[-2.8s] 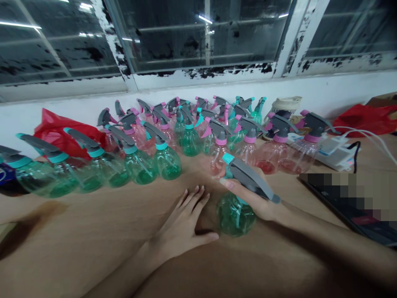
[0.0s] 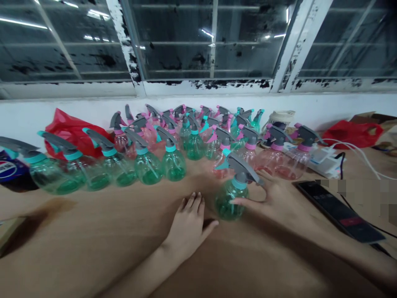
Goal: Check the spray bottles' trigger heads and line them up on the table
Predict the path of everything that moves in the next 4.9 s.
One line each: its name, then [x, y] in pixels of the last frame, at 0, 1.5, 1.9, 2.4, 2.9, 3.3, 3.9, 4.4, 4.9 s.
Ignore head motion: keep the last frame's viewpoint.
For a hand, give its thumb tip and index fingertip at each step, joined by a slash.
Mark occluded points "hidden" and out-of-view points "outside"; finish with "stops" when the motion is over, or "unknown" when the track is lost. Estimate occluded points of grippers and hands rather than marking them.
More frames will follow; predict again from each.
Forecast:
green spray bottle: [233, 193] [198, 160] stops
pink spray bottle: [222, 156] [222, 156] [222, 156] [222, 157] [227, 167] [242, 211] [262, 214] [254, 194] [254, 191]
left hand: [218, 221]/[205, 199] [200, 209]/[198, 196] [199, 209]/[198, 196] [200, 207]/[198, 195] [209, 208]/[204, 185] [239, 236]/[226, 192] [259, 241]/[250, 197] [230, 229]/[226, 194] [228, 226]/[223, 192]
right hand: [233, 197]/[235, 174] [194, 162]/[204, 150] [209, 166]/[211, 160] [220, 161]/[231, 147] [220, 173]/[234, 161] [242, 227]/[251, 198] [257, 195]/[253, 184] [240, 176]/[242, 172] [239, 171]/[244, 177]

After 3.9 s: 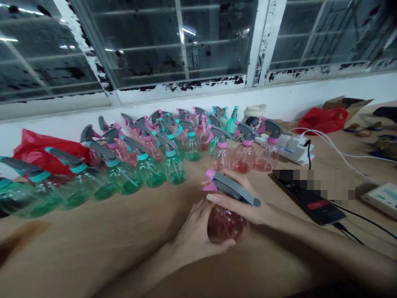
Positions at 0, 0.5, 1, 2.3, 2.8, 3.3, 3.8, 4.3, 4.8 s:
pink spray bottle: [226, 214] [216, 197] stops
left hand: [229, 240]/[221, 197] [207, 231]/[204, 196] [206, 228]/[201, 195] [208, 226]/[204, 199] stops
right hand: [210, 199]/[211, 188] [202, 181]/[206, 176] [201, 176]/[207, 181] [202, 178]/[203, 179] [202, 180]/[203, 179] [203, 181]/[204, 181] [204, 179]/[201, 178] [205, 179]/[201, 176] [205, 179]/[200, 174]

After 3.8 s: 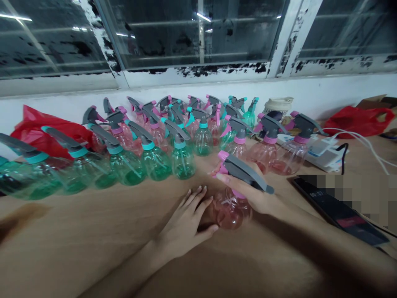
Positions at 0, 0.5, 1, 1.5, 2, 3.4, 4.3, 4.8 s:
right hand: [220, 178]/[215, 176] [221, 178]/[215, 173] [221, 178]/[214, 170] [220, 176]/[220, 179] [221, 175]/[216, 172] [221, 176]/[218, 171] [222, 175]/[228, 180] [221, 176]/[223, 176]

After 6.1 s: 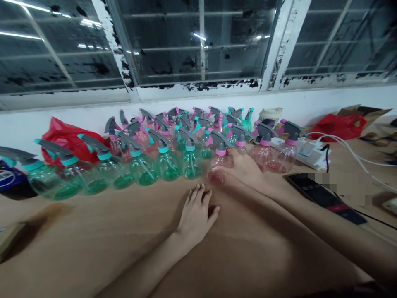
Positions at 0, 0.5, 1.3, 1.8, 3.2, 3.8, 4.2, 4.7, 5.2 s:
pink spray bottle: [219, 163] [215, 156] stops
pink spray bottle: [239, 149] [239, 149] [238, 152] [246, 183] [235, 202] [235, 197] [235, 196] [235, 195] [238, 186]
left hand: [215, 207]/[211, 193] [215, 207]/[212, 193] [215, 205]/[211, 192] [228, 217]/[218, 187] [238, 240]/[224, 194] [234, 232]/[222, 192] [236, 230]/[223, 190] [236, 231]/[223, 191] [231, 229]/[220, 194]
right hand: [216, 167]/[225, 153] [211, 159]/[220, 147] [235, 149]/[245, 145] [238, 188]/[250, 173] [223, 177]/[228, 184] [224, 178]/[220, 176] [224, 176]/[219, 173] [224, 175]/[227, 180] [226, 171]/[225, 173]

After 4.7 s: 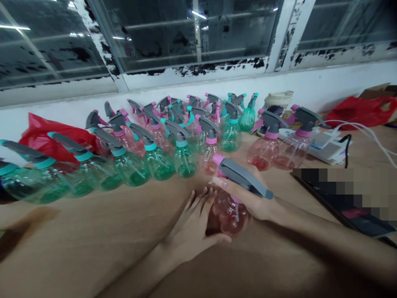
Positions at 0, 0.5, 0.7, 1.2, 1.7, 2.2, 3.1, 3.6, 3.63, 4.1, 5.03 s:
pink spray bottle: [230, 205] [233, 200] [235, 195] [235, 196] [235, 197] [233, 197] [233, 197] [235, 198] [234, 198] [232, 196] [236, 203]
left hand: [232, 241]/[219, 193] [227, 238]/[216, 196] [221, 228]/[211, 193] [220, 226]/[211, 192] unknown
right hand: [216, 182]/[221, 187] [219, 176]/[219, 177] [221, 172]/[222, 172] [222, 174]/[223, 174] [220, 176]/[229, 179] [221, 173]/[220, 170] [220, 173]/[226, 178] [219, 172]/[229, 180] [220, 171]/[226, 179] [221, 173]/[225, 178] [220, 180]/[230, 189]

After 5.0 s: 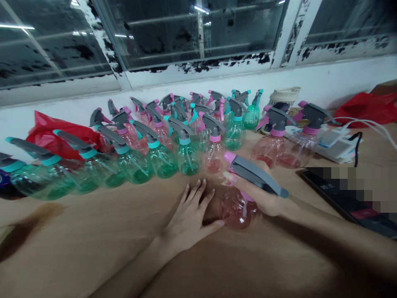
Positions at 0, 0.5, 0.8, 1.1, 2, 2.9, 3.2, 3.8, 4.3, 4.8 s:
pink spray bottle: [241, 201] [239, 200] [241, 199] [240, 201] [241, 146] stops
pink spray bottle: [271, 145] [271, 145] [271, 145] [271, 145] [270, 145] [276, 144] [276, 142] [275, 145] [276, 206] [231, 262]
left hand: [224, 224]/[216, 191] [225, 224]/[215, 191] [224, 225]/[214, 191] [225, 225]/[214, 191] [224, 225]/[214, 192] [223, 147]/[197, 140] [222, 147]/[200, 141] [218, 192]/[205, 170] [237, 247]/[227, 198] [237, 264]/[223, 205]
right hand: [225, 178]/[235, 188] [221, 180]/[228, 179] [220, 190]/[252, 195] [231, 207]/[232, 179] [240, 155]/[247, 142] [249, 154]/[253, 140] [284, 144]/[284, 143] [269, 146]/[276, 136] [260, 211]/[272, 187] [224, 241]/[217, 194]

